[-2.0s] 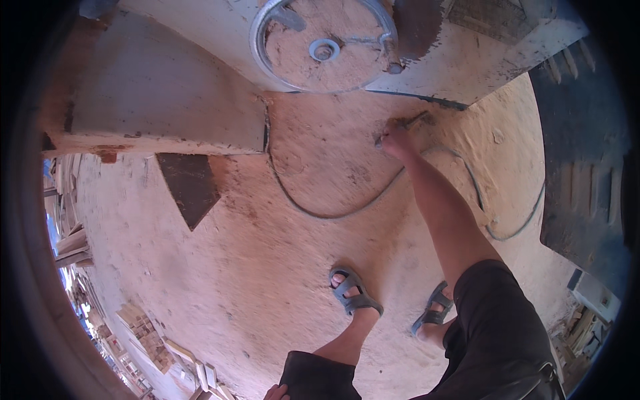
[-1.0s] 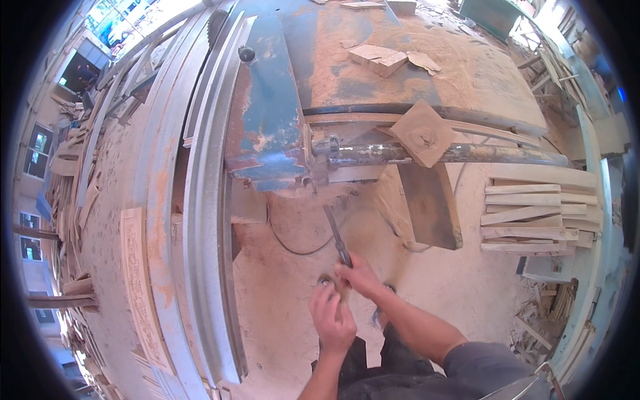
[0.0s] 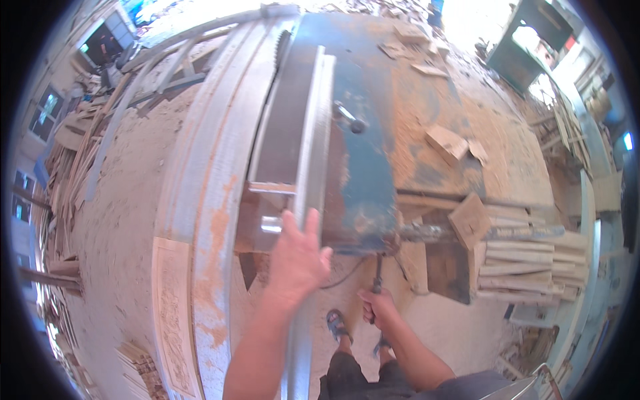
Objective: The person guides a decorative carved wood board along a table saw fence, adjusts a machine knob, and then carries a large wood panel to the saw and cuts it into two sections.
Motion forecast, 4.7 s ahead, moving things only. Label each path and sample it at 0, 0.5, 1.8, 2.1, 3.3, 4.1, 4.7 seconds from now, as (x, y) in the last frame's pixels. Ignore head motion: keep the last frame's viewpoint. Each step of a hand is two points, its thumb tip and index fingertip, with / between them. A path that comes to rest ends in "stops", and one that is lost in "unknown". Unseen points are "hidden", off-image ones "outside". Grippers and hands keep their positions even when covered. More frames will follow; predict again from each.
long metal tool with dark handle: (377, 285) (384, 271) hidden hidden hidden hidden hidden
left hand: (325, 252)/(309, 212) (336, 244)/(326, 205) outside outside outside outside outside
right hand: (361, 291)/(363, 294) (369, 277)/(367, 277) (278, 399)/(257, 388) outside outside outside outside

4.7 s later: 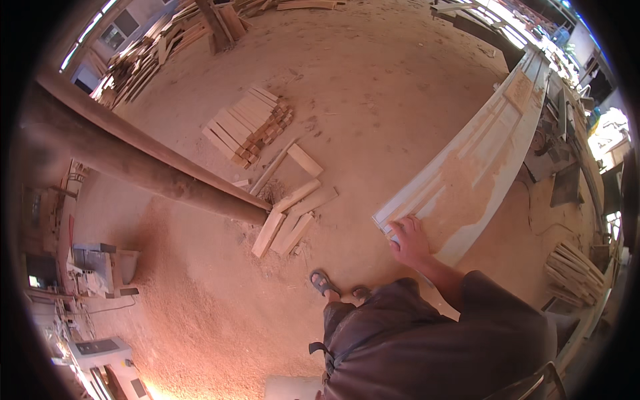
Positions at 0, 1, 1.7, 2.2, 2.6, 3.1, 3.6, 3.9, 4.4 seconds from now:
left hand: (310, 369)/(311, 367) (265, 233)/(263, 228) (286, 164)/(286, 163) (290, 153)/(289, 152) (285, 87)/(281, 92) (299, 74)/(301, 76) (270, 54)/(268, 58) (249, 16)/(250, 18) outside
right hand: (395, 243)/(393, 224) (396, 257)/(397, 234) (403, 198)/(407, 193) (390, 95)/(392, 92) (385, 84)/(388, 85) (375, 31)/(376, 32) (339, 29)/(340, 31) (321, 9)/(323, 11) outside

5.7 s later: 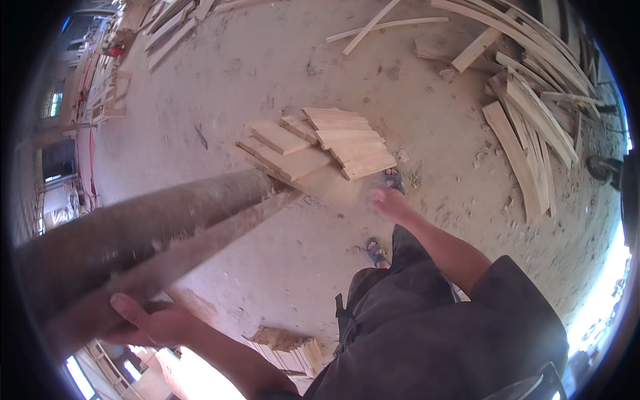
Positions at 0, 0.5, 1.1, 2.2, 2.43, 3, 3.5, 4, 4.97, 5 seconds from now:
stack of glued wood panels: (348, 142) (344, 131) (344, 128) (356, 104) (341, 114) (330, 118) (330, 118) (328, 126) (301, 129) (301, 129)
left hand: (115, 293)/(98, 316) (92, 270)/(89, 300) (101, 246)/(91, 274) (107, 325)/(101, 333) (115, 357)/(109, 363) (115, 318)/(106, 337) (118, 279)/(107, 299) (111, 315)/(102, 338) (351, 198)/(347, 204) (350, 200)/(346, 205)
right hand: (375, 202)/(375, 198) (313, 144)/(313, 134) (317, 140)/(318, 115) (352, 101)/(358, 82) (327, 121)/(333, 97) (274, 148)/(275, 129) (282, 156)/(279, 139) (281, 176)/(284, 143) (294, 143)/(292, 119) (294, 143)/(292, 118)

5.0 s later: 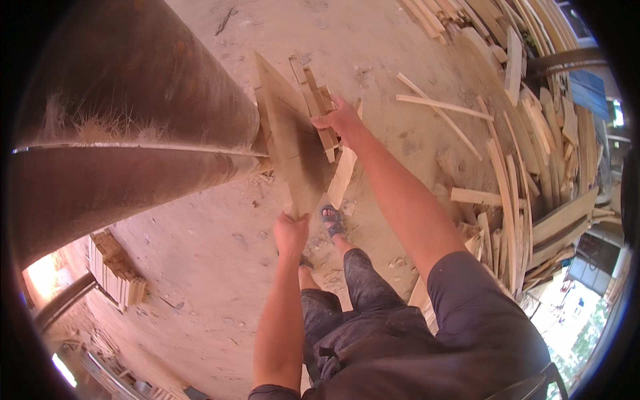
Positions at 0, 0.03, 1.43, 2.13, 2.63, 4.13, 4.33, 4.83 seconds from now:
large glued wood panel: (292, 138) (292, 138) (305, 290) (308, 290) (306, 292) (233, 309) (240, 318) (219, 353)
stack of glued wood panels: (325, 115) (324, 115) (324, 148) (324, 148) (324, 148) (324, 148) hidden hidden
left hand: (307, 216)/(296, 216) (304, 216)/(294, 216) (324, 350)/(315, 340) (326, 351)/(318, 338) (321, 353)/(314, 339) (222, 350)/(227, 343) (238, 348)/(239, 342) (217, 365)/(218, 364)
right hand: (314, 122)/(330, 100) (314, 122)/(330, 99) (368, 252)/(370, 251) (372, 259)/(373, 258) (368, 261)/(370, 259) (211, 287)/(219, 281) (230, 323)/(231, 316) (191, 373)/(189, 362)

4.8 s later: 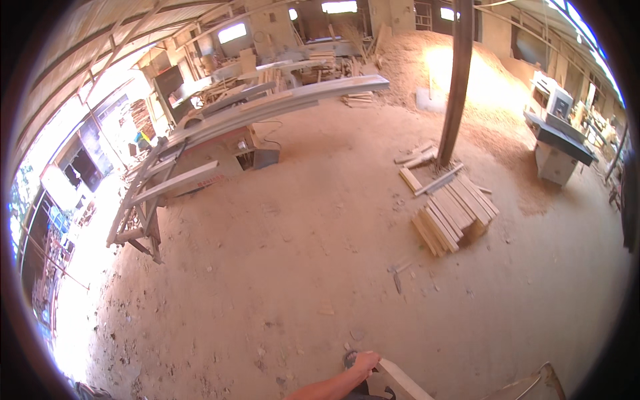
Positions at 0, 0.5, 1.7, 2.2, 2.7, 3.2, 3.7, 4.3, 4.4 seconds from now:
decorative carved wood board: hidden (269, 102) (269, 102) (268, 107) (266, 103) (271, 92) (236, 105) stops
large glued wood panel: (400, 383) (340, 213) (224, 124) (226, 142) (231, 136) (238, 126) stops
left hand: (377, 357)/(377, 358) (279, 217)/(275, 214) (207, 156)/(204, 161) (223, 156)/(222, 160) (239, 145)/(239, 149) (259, 129)/(259, 133) (259, 126)/(261, 130) stops
right hand: (446, 394)/(447, 387) (424, 261)/(417, 256) (251, 113)/(248, 115) (283, 107)/(277, 100) (279, 102)/(275, 95) (277, 87)/(280, 87) (239, 113)/(238, 110) stops

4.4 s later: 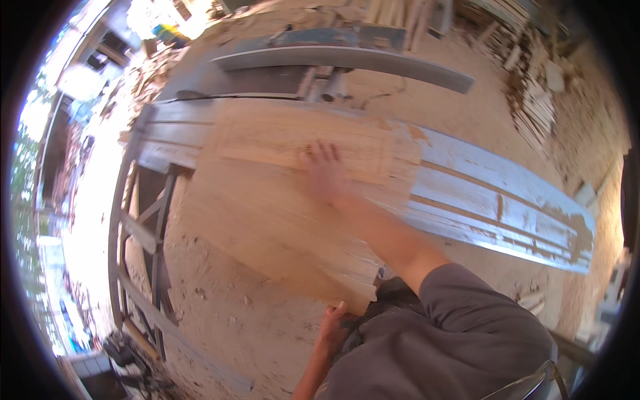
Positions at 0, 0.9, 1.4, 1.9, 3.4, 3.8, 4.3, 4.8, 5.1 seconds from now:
decorative carved wood board: (305, 145) (294, 140) (297, 141) (297, 153) (496, 199) stops
large glued wood panel: (295, 205) (288, 206) (290, 215) (290, 227) (298, 193) (293, 167) (290, 157) (278, 135) (288, 135)
left hand: (343, 304)/(350, 300) (351, 300)/(356, 294) (352, 297)/(357, 290) (342, 298)/(353, 290) (341, 297)/(345, 292) (365, 256)/(372, 255) (269, 220)/(253, 221) (259, 202)/(257, 196) unknown
right hand: (305, 173)/(304, 152) (331, 175)/(322, 133) (345, 165)/(345, 127) (341, 149)/(339, 125) (446, 234)/(442, 223) (375, 204)/(368, 185) (377, 197)/(371, 175) (371, 167)/(367, 146) (376, 167)/(370, 147)

